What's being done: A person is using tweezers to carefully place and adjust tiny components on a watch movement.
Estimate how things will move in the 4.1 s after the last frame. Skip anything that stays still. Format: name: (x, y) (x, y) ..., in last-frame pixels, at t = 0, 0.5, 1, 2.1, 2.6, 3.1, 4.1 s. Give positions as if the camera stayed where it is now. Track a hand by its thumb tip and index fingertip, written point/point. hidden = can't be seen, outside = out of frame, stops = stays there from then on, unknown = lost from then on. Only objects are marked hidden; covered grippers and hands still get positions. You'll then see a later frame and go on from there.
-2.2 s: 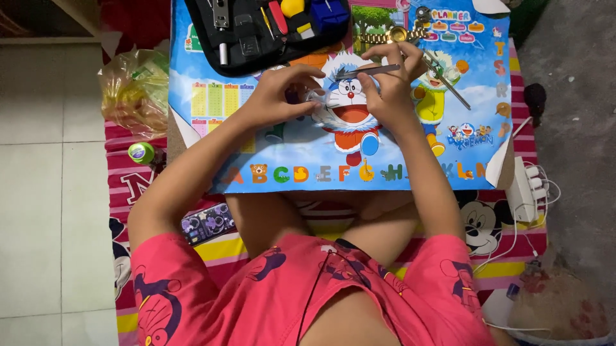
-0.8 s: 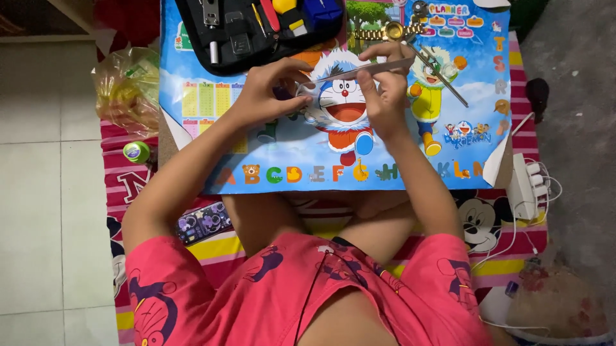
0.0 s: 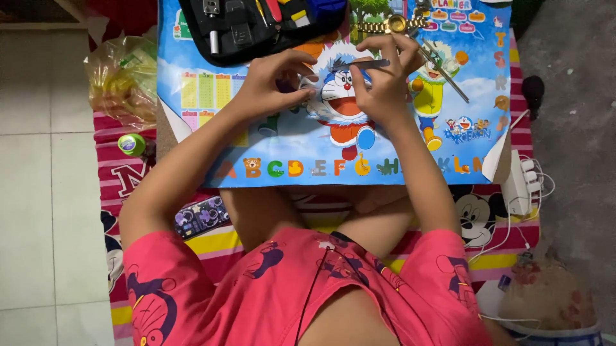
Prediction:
metal tweezers: (362, 65) (358, 68) (383, 67) (363, 75) (378, 78) (364, 95) (356, 74)
right hand: (353, 65)/(356, 81) (348, 68)/(353, 82) (375, 63)/(369, 68) (355, 76)/(363, 95) (362, 68)/(367, 87) (349, 90)/(356, 101) (345, 65)/(350, 78)

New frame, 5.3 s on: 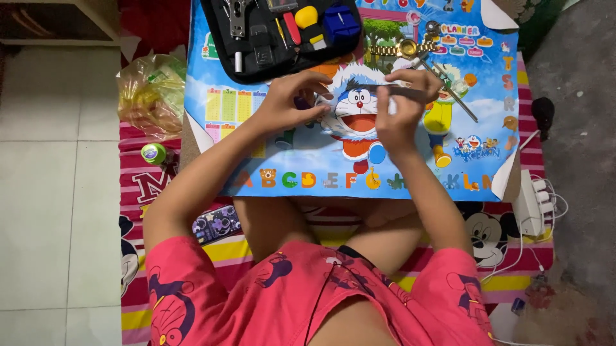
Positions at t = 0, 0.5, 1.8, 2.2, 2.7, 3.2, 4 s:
metal tweezers: (391, 90) (385, 92) (397, 83) (393, 85) (371, 104) (371, 103) (393, 94)
right hand: (379, 81)/(380, 103) (372, 84)/(370, 102) (389, 80)/(389, 102) (385, 85)/(370, 99) (364, 100)/(364, 108) (364, 103)/(366, 112) (379, 90)/(375, 102)

